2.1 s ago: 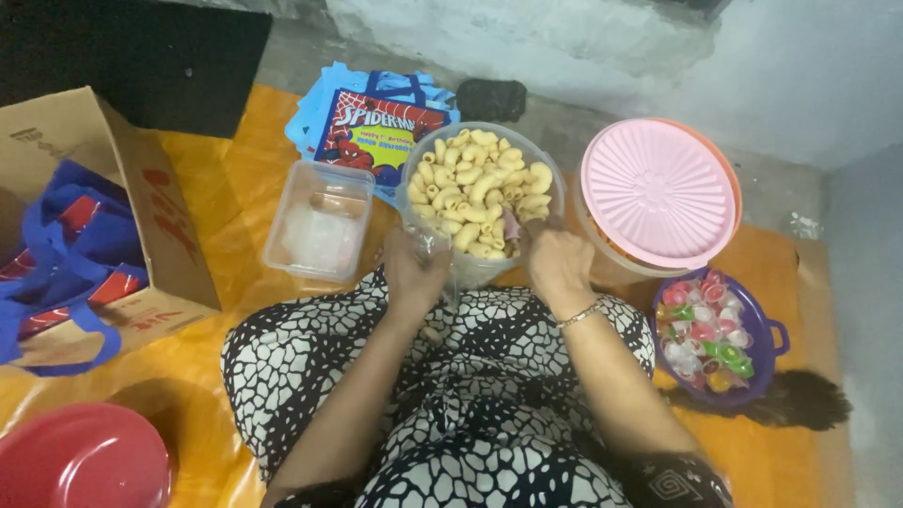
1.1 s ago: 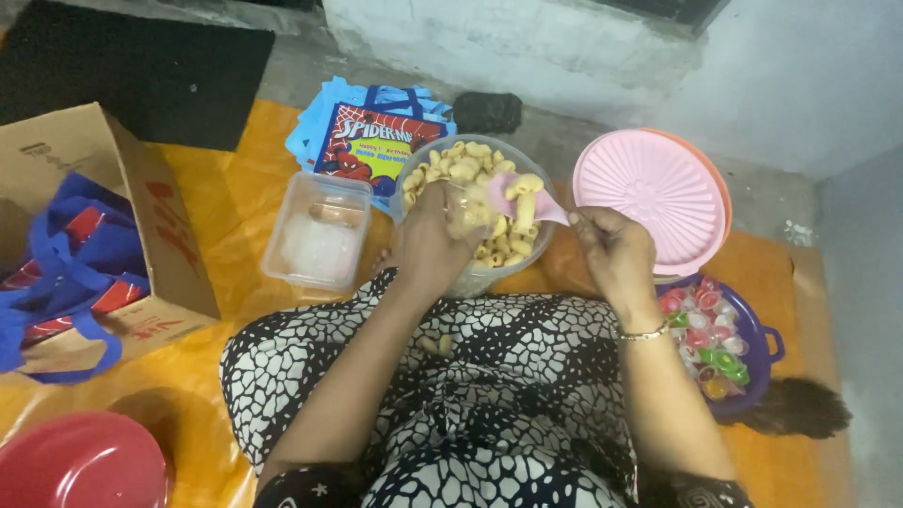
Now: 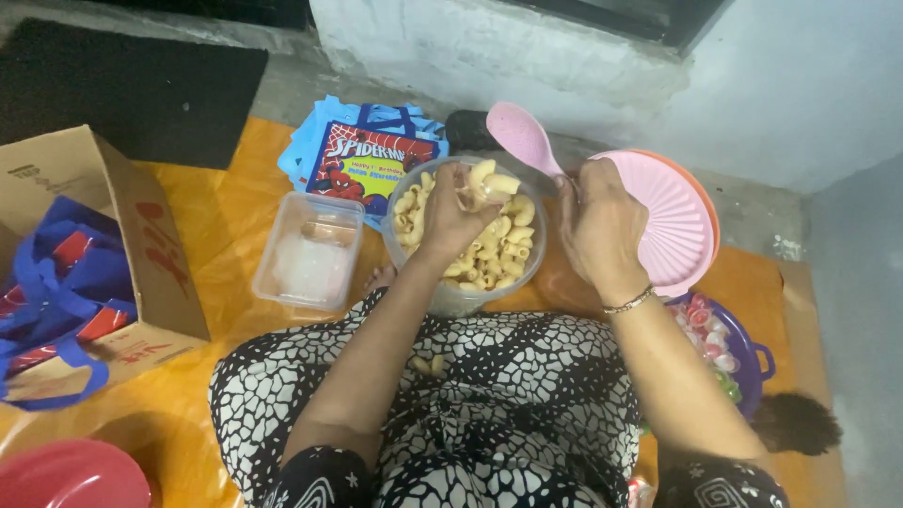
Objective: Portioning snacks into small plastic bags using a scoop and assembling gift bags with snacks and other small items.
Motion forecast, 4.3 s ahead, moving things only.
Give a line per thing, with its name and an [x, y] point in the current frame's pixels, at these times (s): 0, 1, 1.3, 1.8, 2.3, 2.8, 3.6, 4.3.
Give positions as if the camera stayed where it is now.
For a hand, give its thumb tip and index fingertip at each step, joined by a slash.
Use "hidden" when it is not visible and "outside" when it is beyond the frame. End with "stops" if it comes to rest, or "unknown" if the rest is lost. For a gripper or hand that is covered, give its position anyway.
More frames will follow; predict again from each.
pink plastic scoop: [526, 140] [476, 190] [505, 177] [513, 163] [573, 114] [494, 200] [548, 249] [490, 260]
small clear plastic snack bag: [483, 189] [499, 227] [497, 235] [502, 229] [530, 154] [484, 242] [414, 226] [453, 236]
left hand: [501, 206]/[468, 170] [521, 247]/[482, 177] [476, 248]/[472, 246] [478, 249]/[475, 244] [443, 238]/[433, 200] [496, 278]/[458, 205] [446, 242]/[415, 206] [468, 254]/[449, 226]
right hand: [556, 187]/[570, 186] [514, 216]/[511, 209] [535, 204]/[536, 201] [545, 195]/[547, 197] [576, 167]/[578, 167] [535, 227]/[533, 221] [576, 276]/[570, 266] [511, 274]/[509, 265]

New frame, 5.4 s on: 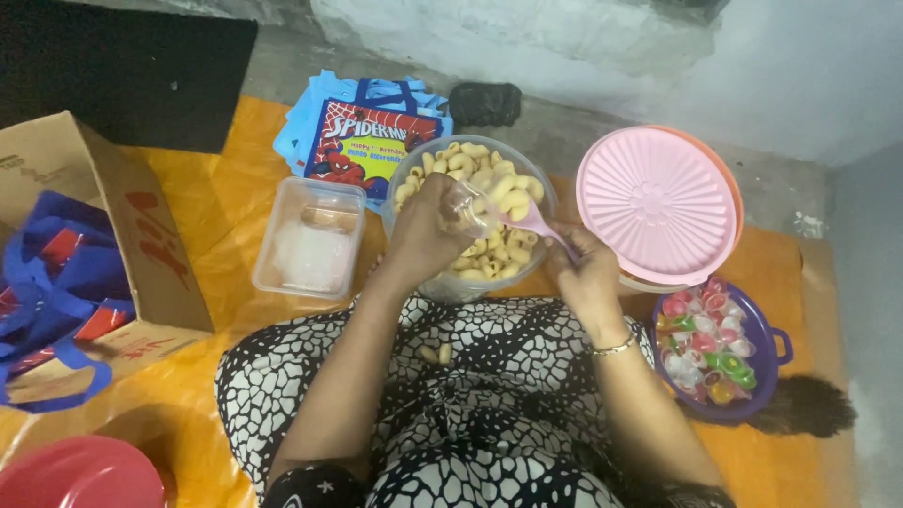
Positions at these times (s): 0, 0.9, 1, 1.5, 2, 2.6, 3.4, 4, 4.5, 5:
pink plastic scoop: [525, 213] [531, 204] [530, 200] [522, 114] [488, 147] [512, 150] [543, 244] [373, 354] [450, 276] [537, 187]
small clear plastic snack bag: [470, 212] [500, 203] [500, 201] [484, 183] [501, 203] [507, 219] [417, 196] [477, 311] [422, 324] [462, 276]
left hand: [476, 236]/[460, 196] [513, 236]/[503, 161] [514, 234]/[501, 155] [510, 203]/[465, 147] [511, 239]/[483, 171] [498, 242]/[488, 208] [428, 201]/[410, 193] [491, 314]/[485, 307] [434, 321]/[424, 298] [481, 296]/[460, 270]
right hand: [546, 239]/[542, 227] [579, 203]/[563, 206] [580, 193]/[571, 208] [572, 161]/[565, 138] [524, 190]/[529, 180] [552, 197]/[552, 182] [515, 281]/[510, 275] [409, 371]/[411, 356] [441, 325]/[434, 316] [538, 215]/[554, 202]

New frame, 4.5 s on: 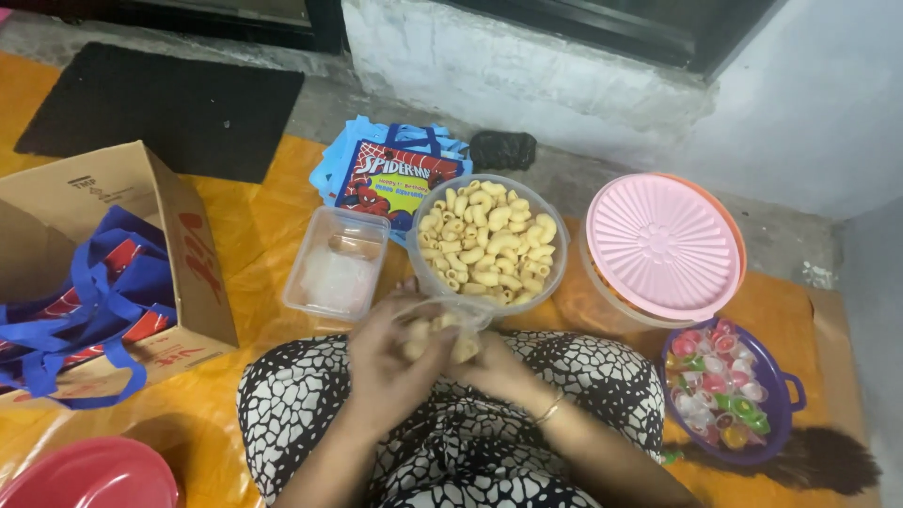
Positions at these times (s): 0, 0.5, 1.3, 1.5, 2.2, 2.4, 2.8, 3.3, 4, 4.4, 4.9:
pink plastic scoop: [467, 301] [551, 223] [515, 257] [522, 256] [507, 268] [517, 268] [526, 248] [549, 222] [525, 169] [512, 192] [524, 204]
small clear plastic snack bag: [444, 332] [481, 296] [463, 279] [469, 288] [486, 275] [497, 270] [490, 246] [485, 232] [501, 210] [514, 246] [514, 260]
left hand: [455, 330]/[448, 308] [497, 314]/[479, 290] [489, 287]/[468, 262] [489, 289]/[479, 276] [517, 279]/[491, 256] [528, 283]/[506, 250] [515, 259]/[488, 239] [501, 247]/[487, 220] [518, 230]/[493, 200] [509, 256]/[515, 222] [509, 272]/[523, 221]
right hand: [457, 345]/[451, 336] [551, 248]/[566, 237] [545, 279]/[539, 277] [548, 277]/[547, 283] [506, 277]/[505, 268] [518, 278]/[513, 265] [529, 256]/[519, 248] [581, 242]/[569, 230] [563, 188]/[563, 187] [534, 226]/[530, 185] [547, 235]/[549, 220]

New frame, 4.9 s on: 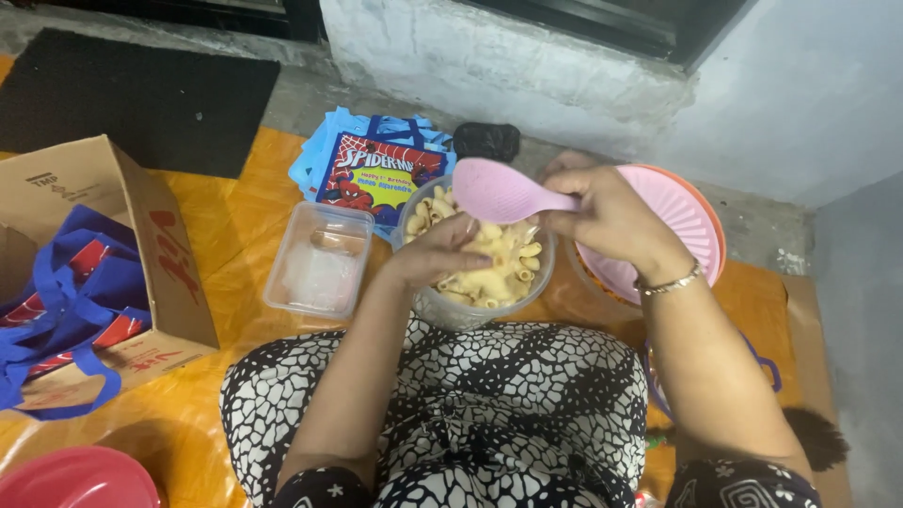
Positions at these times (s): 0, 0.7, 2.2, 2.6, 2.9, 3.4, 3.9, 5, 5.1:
pink plastic scoop: [505, 193] [533, 185] [546, 220] [520, 212] [520, 223] [499, 231] [494, 233] [523, 253] [521, 267]
small clear plastic snack bag: [497, 251] [514, 262] [428, 212] [448, 222] [462, 233] [466, 242] [475, 246] [466, 231] [467, 234]
left hand: [492, 263]/[505, 211] [492, 270]/[493, 224] [446, 236]/[425, 203] [460, 244]/[438, 198] [463, 258]/[452, 227] [464, 264]/[458, 233] [480, 267]/[474, 243] [476, 256]/[460, 232] [478, 257]/[464, 236]
right hand: [529, 225]/[531, 209] [552, 223]/[553, 218] [554, 277]/[562, 235] [537, 244]/[537, 226] [534, 257]/[534, 232] [518, 252]/[513, 235] [515, 249]/[510, 234] [535, 271]/[535, 272] [520, 275]/[519, 267]

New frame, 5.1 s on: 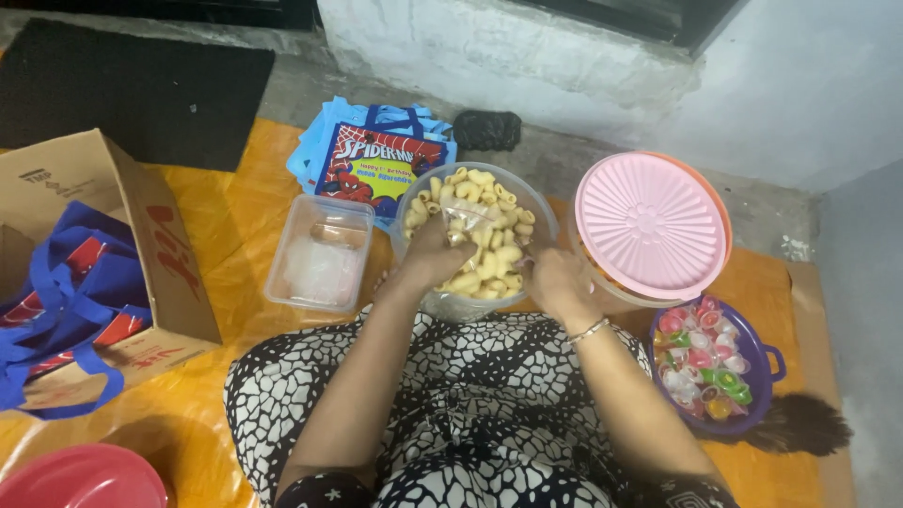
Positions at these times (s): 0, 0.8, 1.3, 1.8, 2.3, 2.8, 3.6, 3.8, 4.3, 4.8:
pink plastic scoop: [525, 260] [517, 244] [539, 197] [521, 196] [519, 169] [506, 183] [536, 155] [517, 196] [489, 209] [508, 196]
small clear plastic snack bag: [471, 226] [464, 217] [464, 213] [482, 225] [487, 209] [484, 214] [484, 217] [482, 226] [494, 254] [501, 241]
left hand: [483, 249]/[467, 228] [486, 248]/[463, 212] [481, 253]/[464, 213] [482, 257]/[488, 221] [491, 253]/[500, 202] [483, 250]/[482, 194] [480, 246]/[489, 204] [478, 225]/[487, 203] [479, 251]/[487, 204] [483, 262]/[486, 226]
right hand: [524, 267]/[523, 259] [536, 255]/[534, 240] [579, 224]/[567, 201] [558, 203]/[543, 184] [571, 175]/[550, 184] [545, 199]/[541, 206] [570, 207]/[567, 194] [564, 234]/[556, 217] [510, 239]/[513, 226] [512, 233]/[521, 198]

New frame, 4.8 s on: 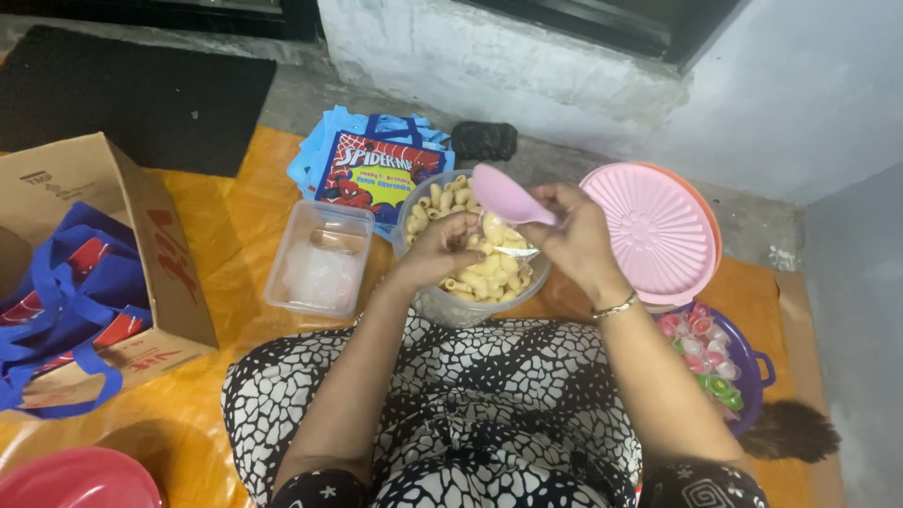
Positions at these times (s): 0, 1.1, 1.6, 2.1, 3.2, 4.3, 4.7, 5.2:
pink plastic scoop: [511, 199] [512, 199] [486, 233] [503, 201] [492, 216] [501, 213] [491, 220] [492, 224]
small clear plastic snack bag: [504, 243] [511, 249] [503, 270] [495, 243] [500, 256] [496, 253] [494, 259] [489, 259]
left hand: [485, 263]/[489, 229] [504, 258]/[501, 235] [502, 265]/[495, 246] [493, 226]/[491, 211] [502, 232]/[499, 225] [494, 227]/[483, 207] [498, 242]/[491, 220] [488, 232]/[483, 216]
right hand: [515, 235]/[523, 201] [529, 235]/[516, 217] [506, 255]/[501, 235] [516, 233]/[516, 207] [513, 240]/[514, 229] [515, 238]/[515, 232] [510, 245]/[509, 233] [510, 248]/[506, 239]

